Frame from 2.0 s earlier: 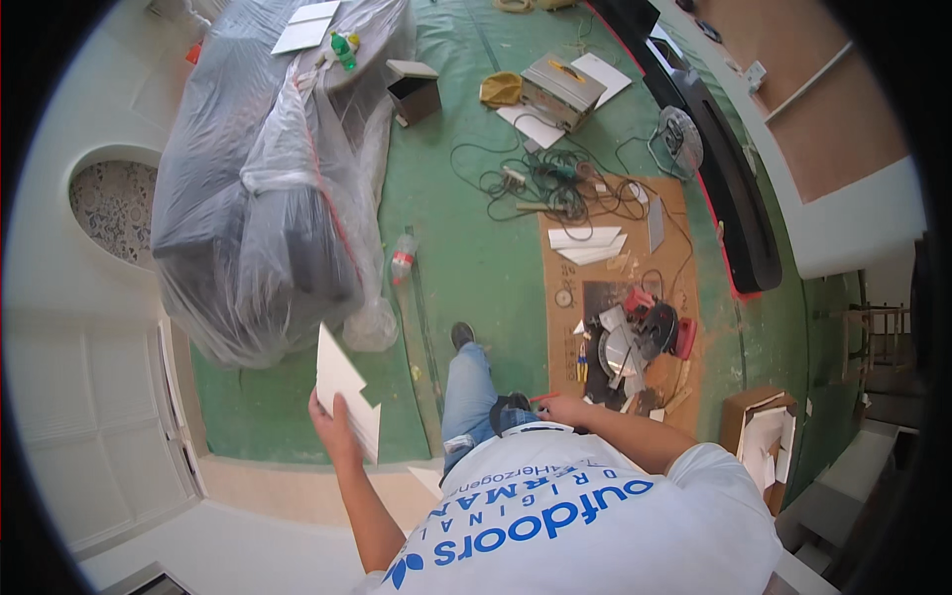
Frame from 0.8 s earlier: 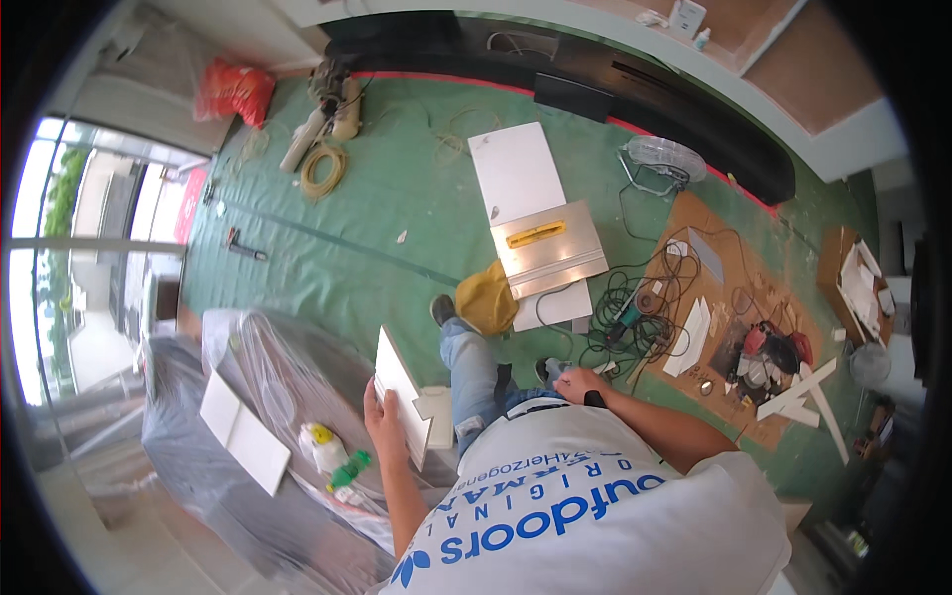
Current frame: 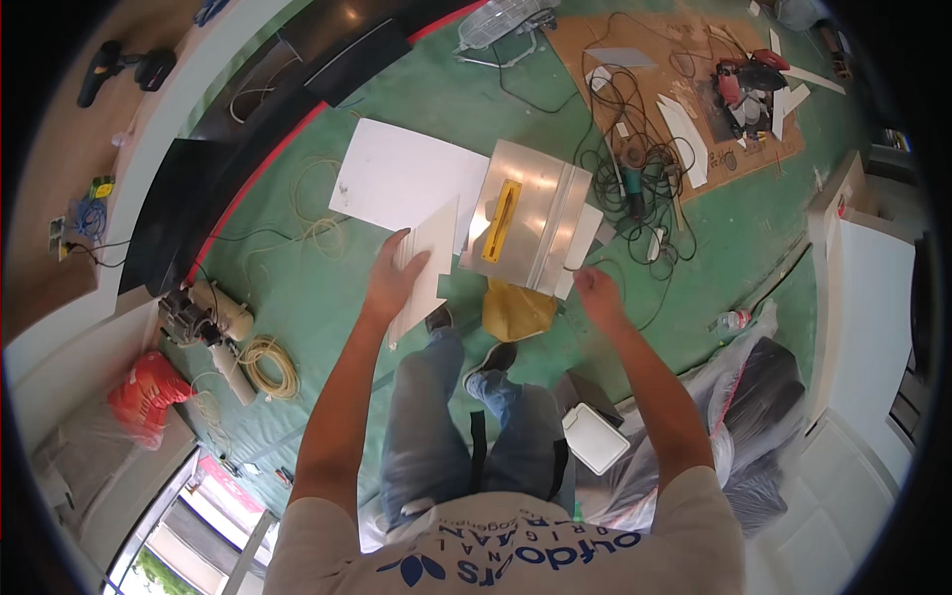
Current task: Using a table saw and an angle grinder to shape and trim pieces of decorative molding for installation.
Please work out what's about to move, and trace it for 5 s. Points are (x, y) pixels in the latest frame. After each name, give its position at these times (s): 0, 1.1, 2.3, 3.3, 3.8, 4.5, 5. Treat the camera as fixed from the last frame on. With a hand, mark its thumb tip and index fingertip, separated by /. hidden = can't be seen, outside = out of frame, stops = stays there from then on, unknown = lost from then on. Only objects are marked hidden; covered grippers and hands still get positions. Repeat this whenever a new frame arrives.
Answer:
white notched molding piece: (425, 268) (502, 178) (498, 182) (500, 187) (498, 188) stops
left hand: (423, 254)/(405, 232) (507, 161)/(499, 144) (504, 161)/(501, 144) (506, 167)/(498, 149) (502, 167)/(493, 151) stops
right hand: (578, 274)/(578, 276) (577, 160)/(596, 155) (575, 160)/(590, 159) stops

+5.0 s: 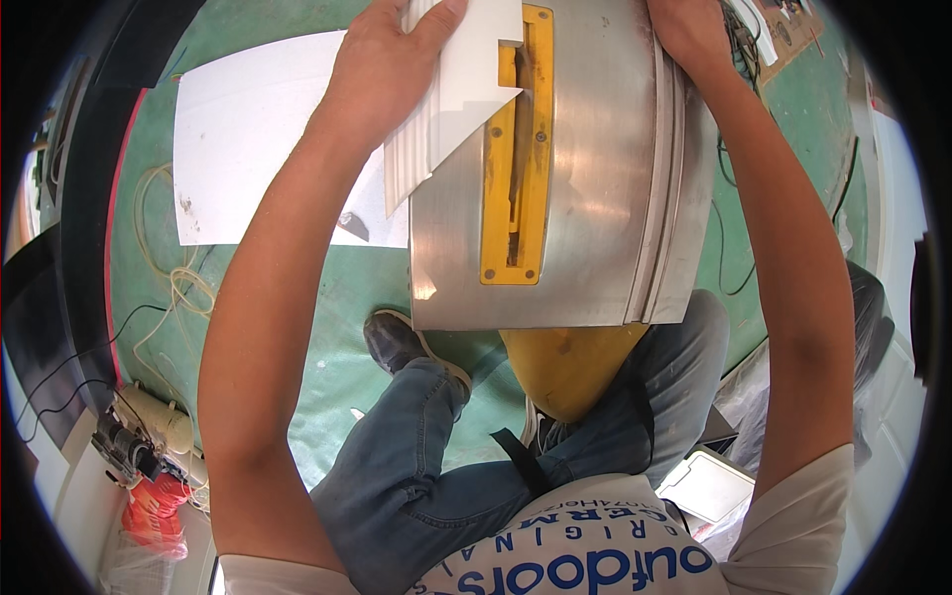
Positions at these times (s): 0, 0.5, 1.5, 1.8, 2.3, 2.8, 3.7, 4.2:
white notched molding piece: (455, 74) (449, 70) outside outside outside outside outside outside
left hand: outside (449, 10)/outside outside outside outside outside stops

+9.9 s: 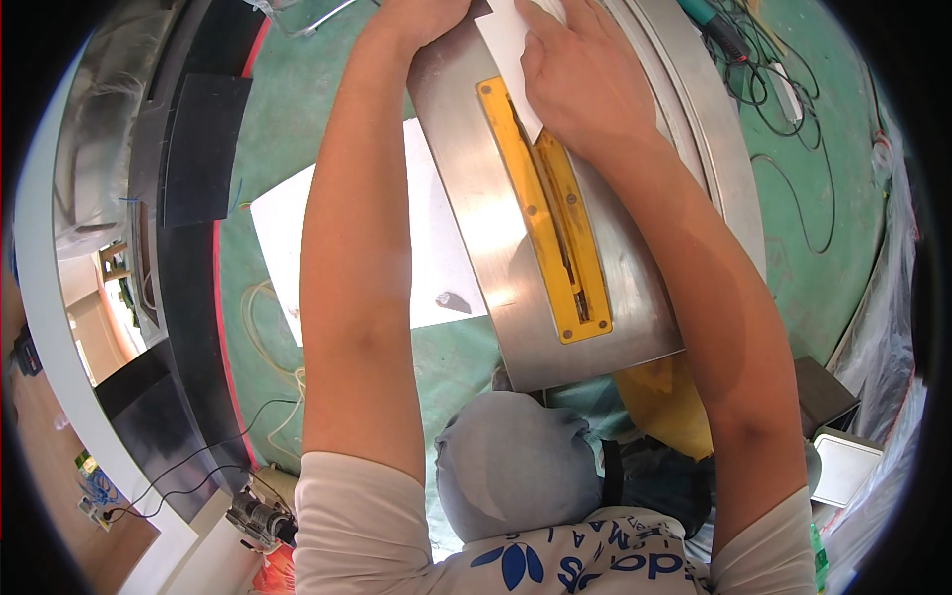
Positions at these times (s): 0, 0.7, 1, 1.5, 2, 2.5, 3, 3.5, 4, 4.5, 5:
white notched molding piece: (513, 37) (517, 40) (518, 43) (521, 47) (527, 50) (533, 55) (534, 60) (537, 66) (540, 69) (550, 72) (545, 81)
right hand: (540, 41)/(535, 2) (542, 50)/(539, 9) (544, 54)/(541, 12) (546, 58)/(543, 16) (553, 70)/(546, 21) unknown

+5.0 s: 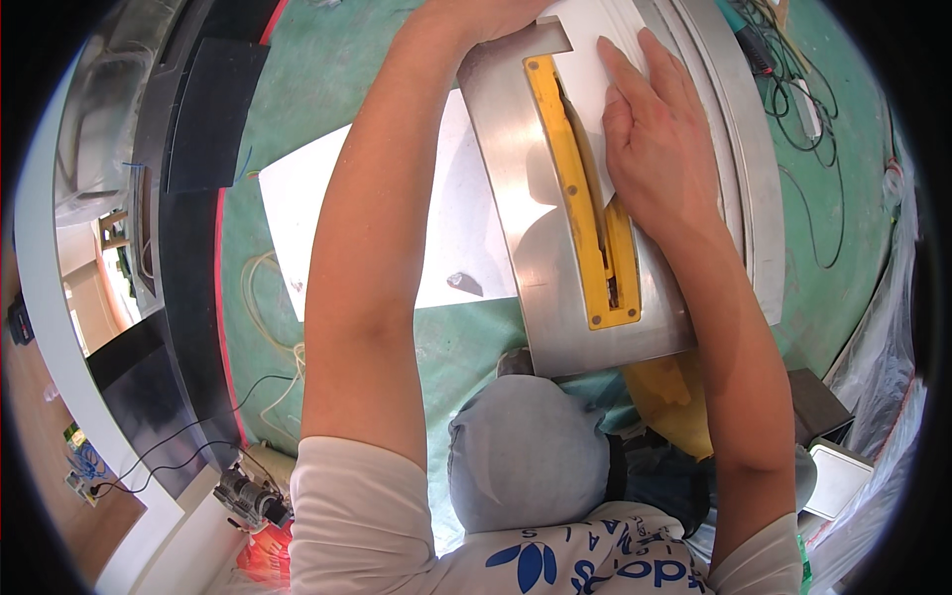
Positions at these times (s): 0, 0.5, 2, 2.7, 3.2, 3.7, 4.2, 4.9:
white notched molding piece: (593, 65) (598, 73) (608, 90) (610, 99) (621, 120) (598, 17) outside outside

